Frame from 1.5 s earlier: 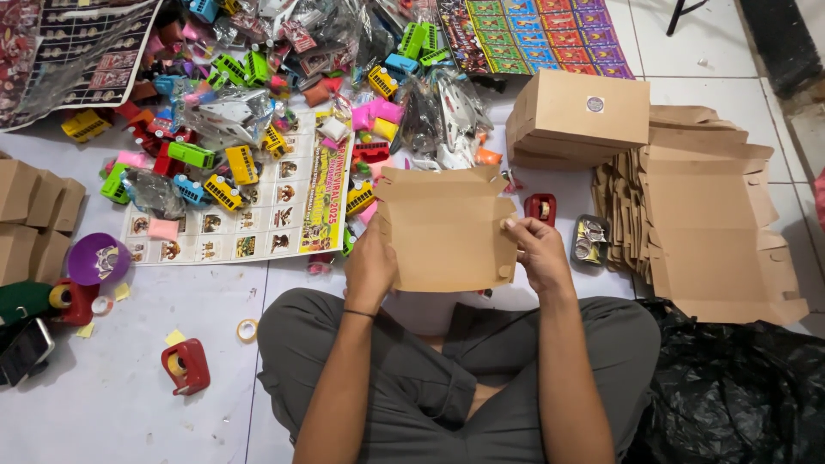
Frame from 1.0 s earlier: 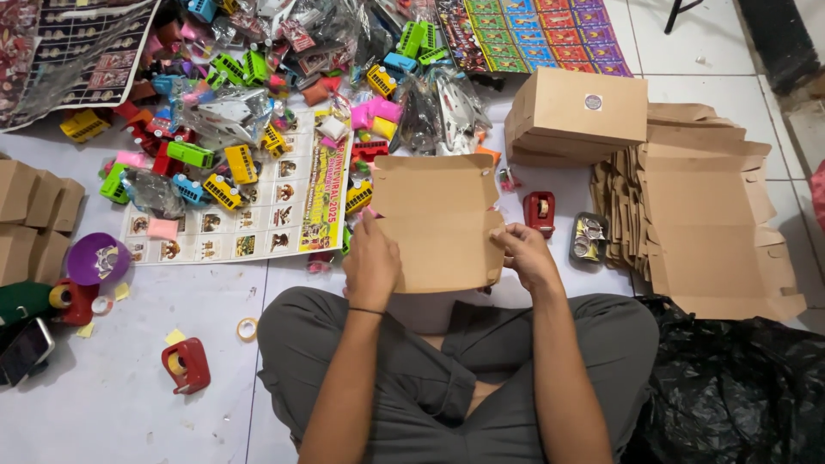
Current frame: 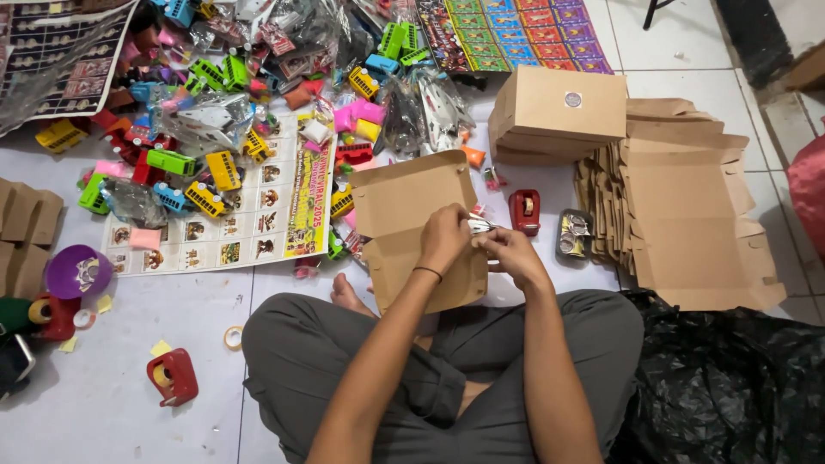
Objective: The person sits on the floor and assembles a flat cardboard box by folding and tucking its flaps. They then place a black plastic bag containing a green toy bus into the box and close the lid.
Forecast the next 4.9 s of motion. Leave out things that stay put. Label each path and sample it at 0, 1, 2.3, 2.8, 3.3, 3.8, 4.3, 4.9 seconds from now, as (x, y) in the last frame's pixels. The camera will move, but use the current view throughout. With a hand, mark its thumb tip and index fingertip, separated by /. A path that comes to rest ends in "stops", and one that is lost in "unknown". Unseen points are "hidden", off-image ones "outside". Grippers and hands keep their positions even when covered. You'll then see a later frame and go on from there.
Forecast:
left hand: (464, 223)/(466, 220) (466, 248)/(465, 236) (468, 250)/(465, 237) (468, 252)/(464, 235) (469, 245)/(465, 234) stops

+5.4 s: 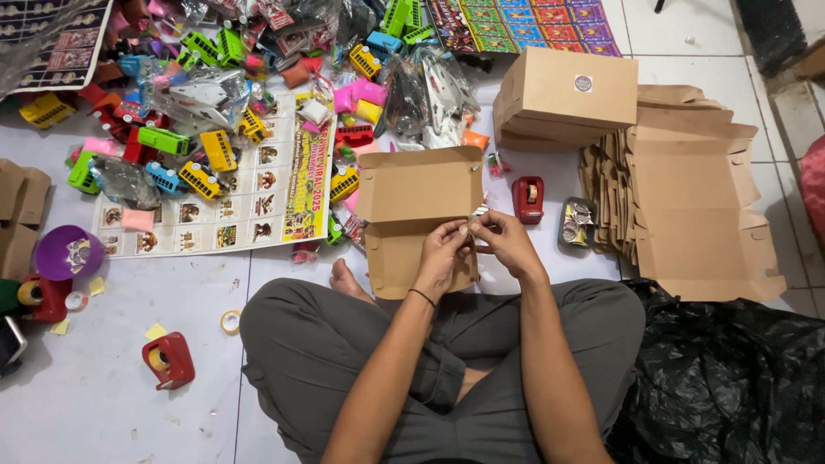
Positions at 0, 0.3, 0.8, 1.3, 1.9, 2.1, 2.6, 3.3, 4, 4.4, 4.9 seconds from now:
brown cardboard folding box: (419, 220) (419, 221) (421, 221) (423, 224) (451, 201) (456, 189) (446, 192) (481, 204) (481, 206) (471, 209) (475, 211)
left hand: (467, 228)/(465, 220) (471, 228)/(467, 220) (469, 232)/(465, 222) (474, 243)/(470, 225) (379, 212)/(353, 187) (401, 227)/(366, 204) (385, 224)/(372, 207) (414, 239)/(416, 215) (410, 228)/(421, 220) (406, 223)/(407, 225) (420, 225)/(418, 225)
right hand: (469, 228)/(472, 230) (471, 228)/(475, 229) (472, 229)/(476, 226) (470, 230)/(469, 235) (508, 212)/(502, 210) (510, 205)/(507, 204) (502, 204)/(505, 207) (407, 217)/(402, 201) (438, 212)/(440, 207) (430, 226)/(430, 223) (430, 228)/(431, 226)

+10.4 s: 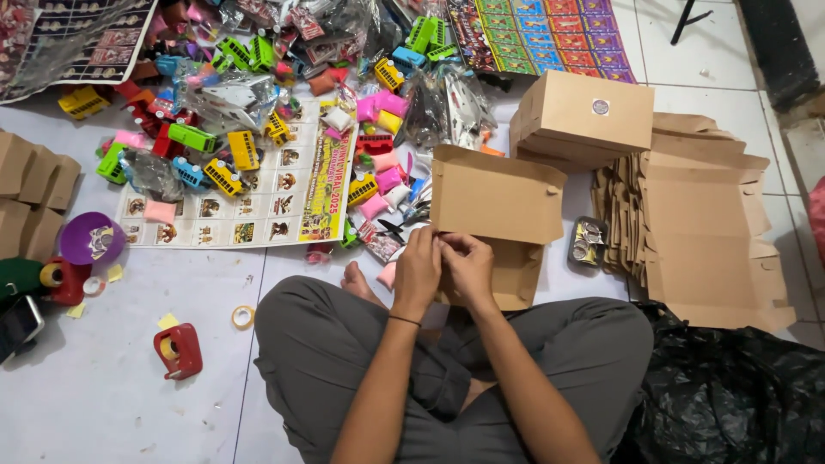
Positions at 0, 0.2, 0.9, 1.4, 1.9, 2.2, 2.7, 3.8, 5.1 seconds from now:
brown cardboard folding box: (494, 231) (487, 230) (477, 236) (468, 221) (491, 224) (488, 229) (483, 234) (465, 246) (462, 247)
left hand: (436, 243)/(437, 232) (436, 244)/(437, 233) (436, 250)/(433, 239) (412, 246)/(414, 227) (423, 236)/(420, 239) (421, 237)/(415, 242) (418, 244)/(416, 247) (410, 254)/(401, 255) (521, 216)/(517, 213)
right hand: (440, 245)/(441, 237) (437, 243)/(438, 239) (435, 244)/(437, 242) (534, 208)/(561, 192) (558, 203)/(549, 204) (556, 204)/(556, 198) (562, 203)/(565, 199) (546, 207)/(546, 202) (528, 213)/(524, 208)

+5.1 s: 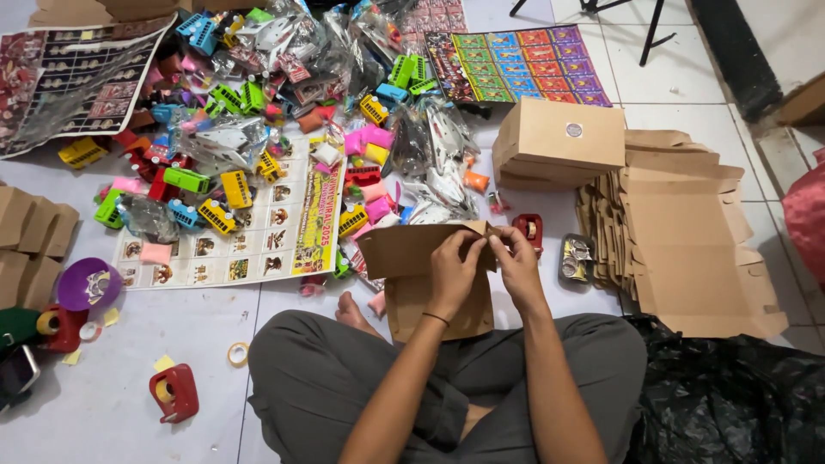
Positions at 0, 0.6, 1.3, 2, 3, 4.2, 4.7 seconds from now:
left hand: (484, 241)/(480, 239) (487, 245)/(481, 243) (483, 249)/(480, 244) (480, 251)/(481, 242) (479, 250)/(478, 243) (473, 254)/(470, 250) (474, 252)/(466, 252)
right hand: (493, 238)/(489, 234) (493, 239)/(490, 234) (486, 250)/(490, 249) (489, 251)/(492, 249) (482, 251)/(487, 248) stops

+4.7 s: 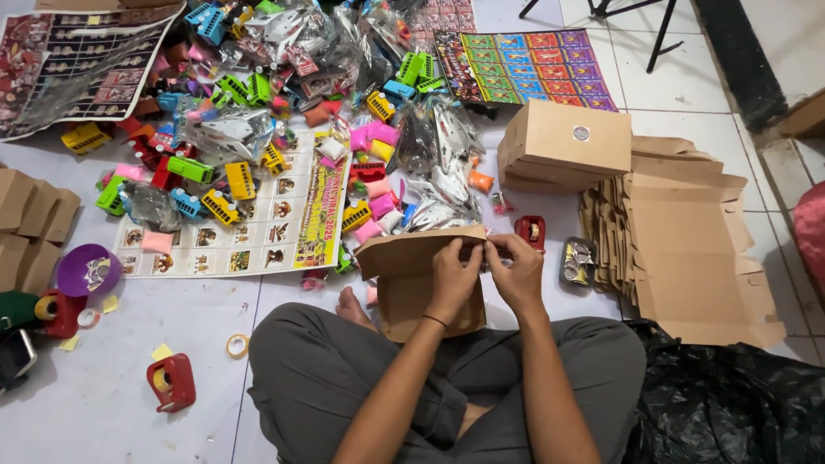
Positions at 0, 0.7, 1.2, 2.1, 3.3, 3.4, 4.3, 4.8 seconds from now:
brown cardboard folding box: (425, 275) (425, 277) (425, 277) (426, 279) (432, 262) (432, 265) (435, 267) (443, 269)
left hand: (481, 250)/(473, 249) (476, 248)/(472, 249) (473, 249)/(471, 245) (473, 249)/(473, 247) (377, 232)/(371, 226) (376, 229)/(371, 223) (378, 235)/(377, 227) (390, 236)/(389, 231)
right hand: (486, 244)/(486, 242) (481, 244)/(482, 244) (481, 244)/(485, 238) (487, 247)/(490, 245) (496, 222)/(497, 217) (492, 224)/(495, 220) (396, 228)/(396, 226) (409, 236)/(409, 236)

